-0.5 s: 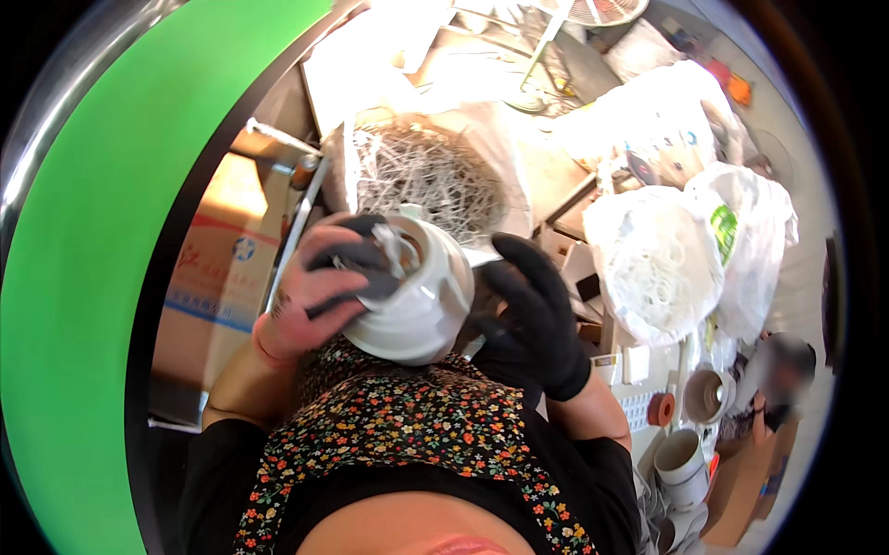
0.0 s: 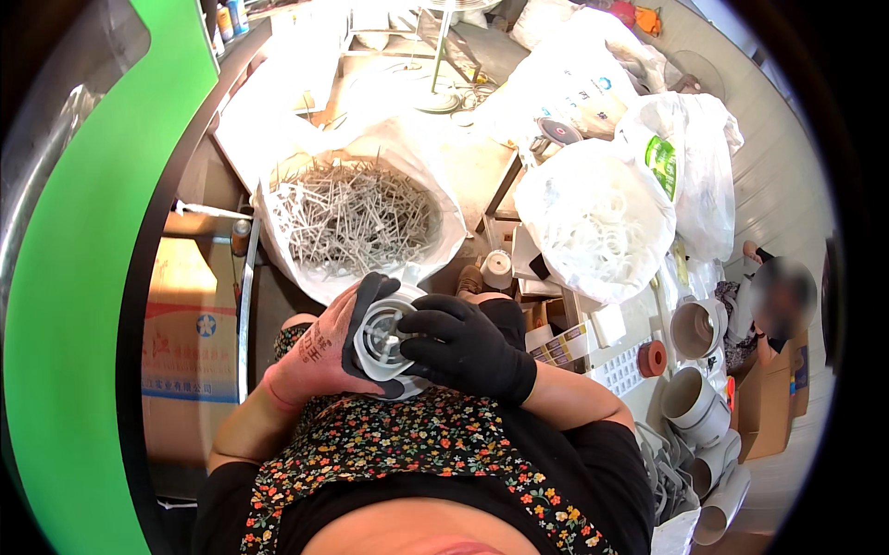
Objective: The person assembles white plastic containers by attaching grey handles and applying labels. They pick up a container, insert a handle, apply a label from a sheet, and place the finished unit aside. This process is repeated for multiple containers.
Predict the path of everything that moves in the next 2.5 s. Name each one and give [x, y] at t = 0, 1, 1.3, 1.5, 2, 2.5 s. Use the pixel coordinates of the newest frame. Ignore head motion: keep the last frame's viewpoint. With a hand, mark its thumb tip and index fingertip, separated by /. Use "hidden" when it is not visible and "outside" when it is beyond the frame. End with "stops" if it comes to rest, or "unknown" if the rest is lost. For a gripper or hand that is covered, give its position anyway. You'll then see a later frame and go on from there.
white plastic jug container: [392, 343] [436, 332] [427, 299] [386, 211] [406, 289] [447, 327]
translucent white sealing ring: [385, 337] [429, 342] hidden hidden hidden hidden
left hand: [389, 389]/[380, 278] [439, 377]/[453, 303] [426, 331]/[422, 261] [351, 254]/[354, 201] [374, 306]/[353, 257] [446, 357]/[447, 277]
right hand: [418, 369]/[407, 353] [434, 378]/[426, 359] [453, 342]/[448, 323] [574, 266]/[578, 264] [599, 266]/[608, 265] [492, 313]/[501, 290]

